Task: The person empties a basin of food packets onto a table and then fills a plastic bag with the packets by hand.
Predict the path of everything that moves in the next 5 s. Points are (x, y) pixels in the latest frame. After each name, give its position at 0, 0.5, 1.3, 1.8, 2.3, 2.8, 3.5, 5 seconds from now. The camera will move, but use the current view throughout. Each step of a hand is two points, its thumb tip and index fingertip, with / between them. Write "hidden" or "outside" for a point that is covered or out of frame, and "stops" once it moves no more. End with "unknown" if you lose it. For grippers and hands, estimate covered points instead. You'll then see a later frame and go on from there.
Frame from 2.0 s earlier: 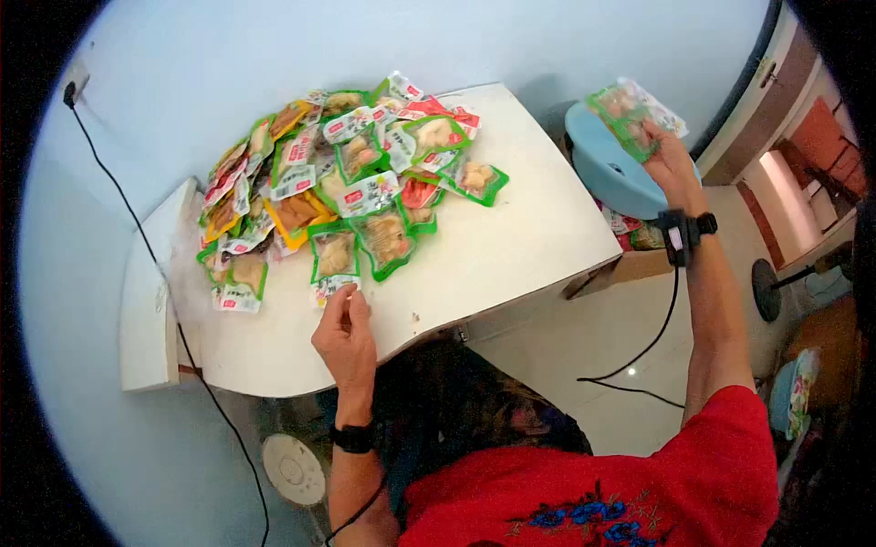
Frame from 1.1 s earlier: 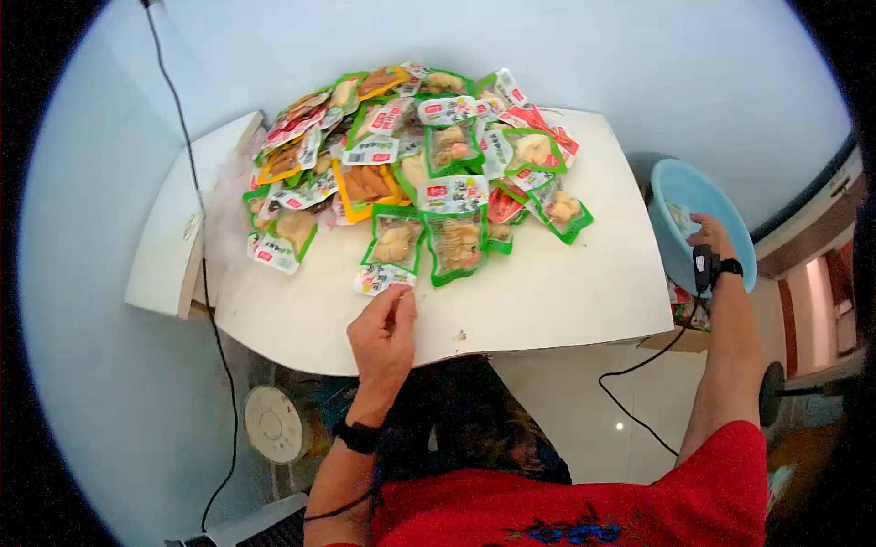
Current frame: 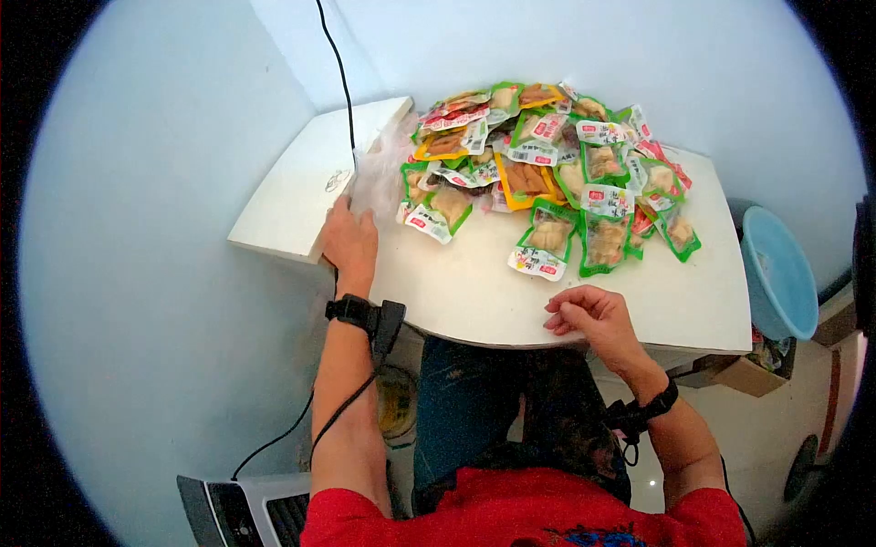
clear zip bag with red seal: hidden (367, 181) (525, 301) (584, 321) (588, 314) (512, 422) (469, 422) (549, 473)
stack of clear plastic bags: (381, 171) (378, 163) (362, 199) (363, 192) (357, 201) (378, 212) stops
left hand: (366, 213)/(351, 207) (349, 199)/(347, 201) (529, 359)/(532, 352) (394, 227)/(390, 208) (396, 223)/(394, 215) (434, 387)/(420, 386) (379, 446)/(379, 459) (407, 409)/(411, 401)
right hand: (564, 306)/(553, 304) (558, 309)/(550, 308) (561, 281)/(552, 277) (614, 302)/(612, 295) (612, 292)/(608, 286) (532, 405)/(523, 406) (491, 388)/(485, 386) (587, 449)/(577, 449)

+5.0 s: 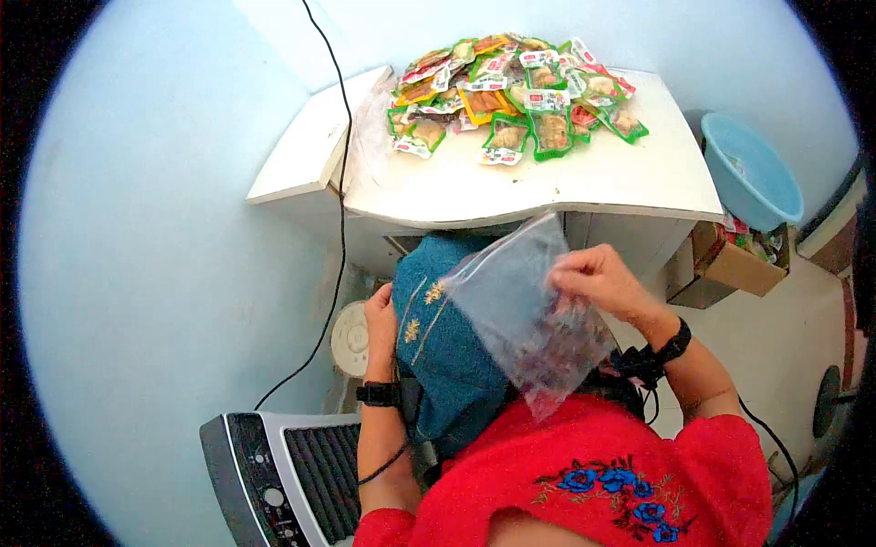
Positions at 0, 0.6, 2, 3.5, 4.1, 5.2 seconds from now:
clear zip bag with red seal: (527, 312) (522, 137) (477, 138) (431, 158) (430, 138) (427, 136)
left hand: (403, 289)/(407, 286) (398, 200)/(401, 206) (386, 150)/(380, 150) (378, 151)/(379, 154) (447, 136)/(441, 144) (437, 155)/(437, 160)
right hand: (555, 279)/(549, 287) (539, 98)/(529, 103) (500, 102)/(500, 102) (484, 113)/(493, 148) (476, 153)/(482, 170) (468, 138)/(474, 140)

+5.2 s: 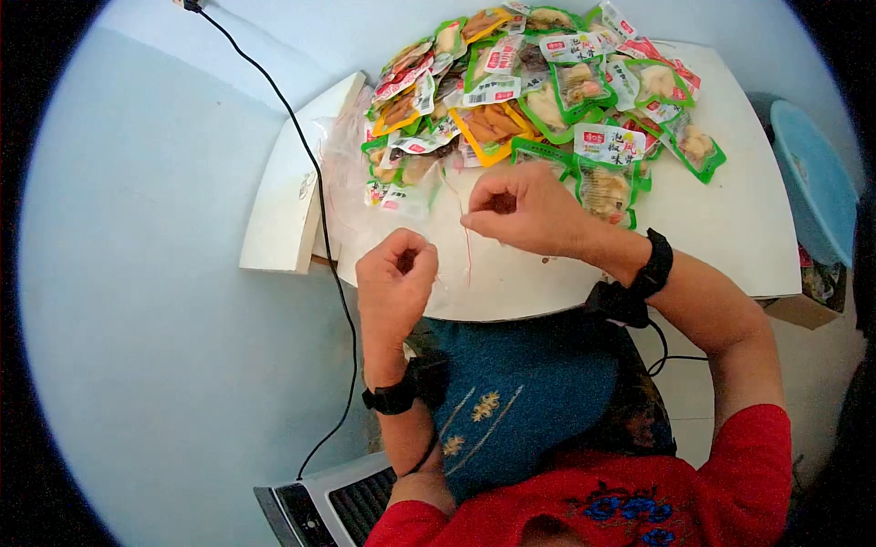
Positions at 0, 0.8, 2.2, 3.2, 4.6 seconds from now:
clear zip bag with red seal: (408, 226) (401, 226) (395, 233) (398, 244) (380, 243)
small green snack packet: (542, 156) (542, 156) (510, 196) (502, 216) (388, 249)
left hand: (429, 250)/(429, 259) (461, 263)/(432, 255) (432, 257)/(432, 220) (448, 258)/(413, 207) (457, 276)/(426, 214)
right hand: (471, 223)/(481, 219) (476, 267)/(440, 186) (532, 164)/(542, 139) (523, 233)/(535, 189) (421, 234)/(415, 234)

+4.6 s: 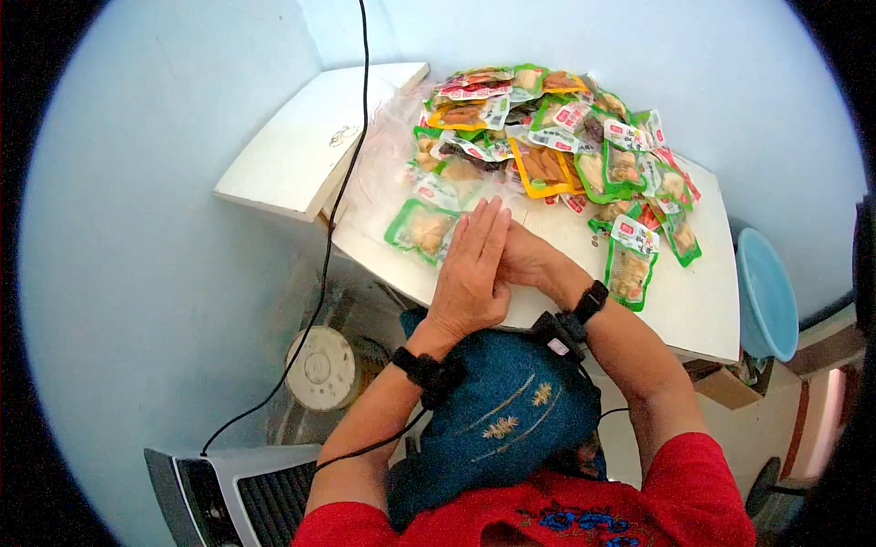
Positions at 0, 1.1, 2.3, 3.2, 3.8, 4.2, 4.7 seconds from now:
green snack packet with white top: (630, 264) (627, 279) (623, 290) (525, 238) (439, 204) stops
right hand: (470, 227)/(458, 226) (634, 279)/(635, 224) (629, 289)/(638, 255) (550, 229)/(533, 219) (479, 200)/(465, 210) (505, 227)/(494, 232) (552, 199)/(544, 182)

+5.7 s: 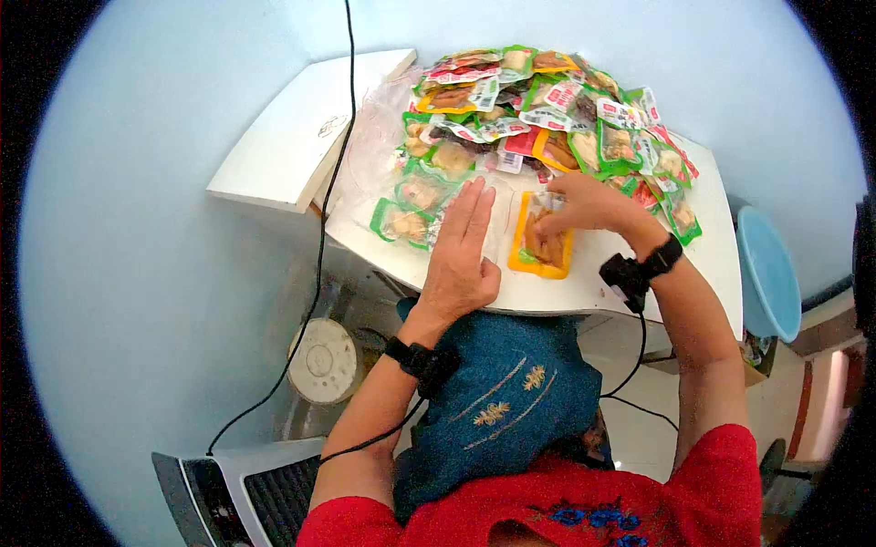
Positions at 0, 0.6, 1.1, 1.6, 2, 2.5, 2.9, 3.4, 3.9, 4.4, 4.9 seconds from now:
yellow snack packet: (543, 232) (526, 233) (412, 208) (401, 216) stops
green packet with pale food: (584, 148) (584, 148) (584, 148) (584, 148) (584, 148) (586, 148) (546, 222) (539, 240) (547, 268) (533, 237) (441, 197)
right hand: (544, 231)/(552, 201) (544, 233)/(533, 211) (478, 193)/(448, 199) (455, 216)/(448, 211) (489, 218)/(487, 224) (596, 183)/(600, 181) (545, 212)/(550, 201) (542, 236)/(553, 193) (566, 235)/(581, 234) (575, 215)/(561, 217) (499, 200)/(484, 192)

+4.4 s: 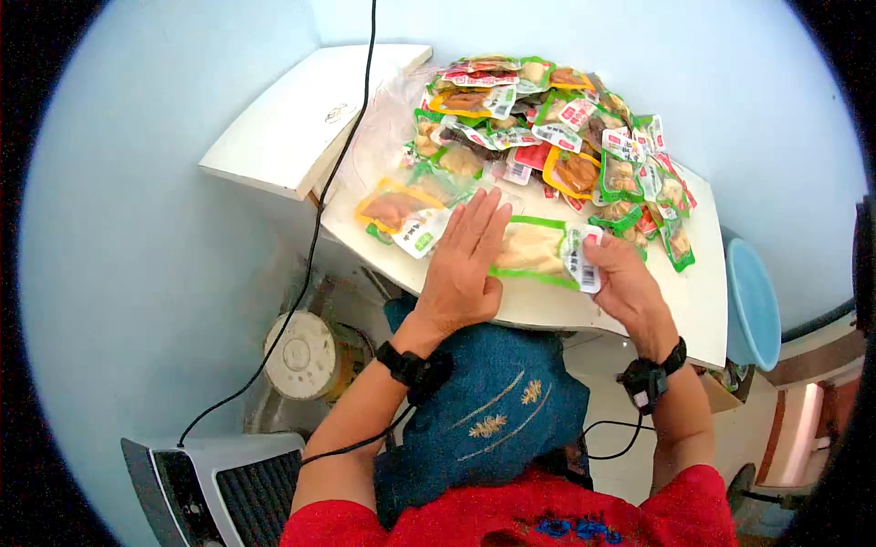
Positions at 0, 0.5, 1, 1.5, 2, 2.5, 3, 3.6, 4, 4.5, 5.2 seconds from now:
clear zip bag with red seal: (424, 209) (425, 210) (428, 204) (446, 208) (475, 194) (585, 178) (610, 186) (594, 193) (617, 198) stops
green packet with pale food: (542, 252) (455, 201) (439, 186) (458, 185) (473, 184) (574, 196) (611, 209) (609, 224) (630, 224) (622, 227) (621, 224)
left hand: (485, 270)/(507, 205) (486, 267)/(508, 205) (499, 270)/(514, 211) (467, 288)/(489, 232) (464, 242)/(472, 217) (483, 63)/(484, 78) (499, 122)/(495, 124) (506, 115)/(491, 114) (600, 149)/(593, 122) (594, 148)/(582, 136) (582, 143)/(570, 136)
right hand: (583, 234)/(569, 234) (511, 211)/(496, 201) (487, 200)/(477, 200) (538, 210)/(517, 187) (526, 211)/(521, 193) (636, 110)/(620, 112) (668, 135)/(663, 141) (642, 140)/(639, 149) (653, 149)/(649, 153) (638, 157)/(628, 154) (634, 144)/(629, 150)

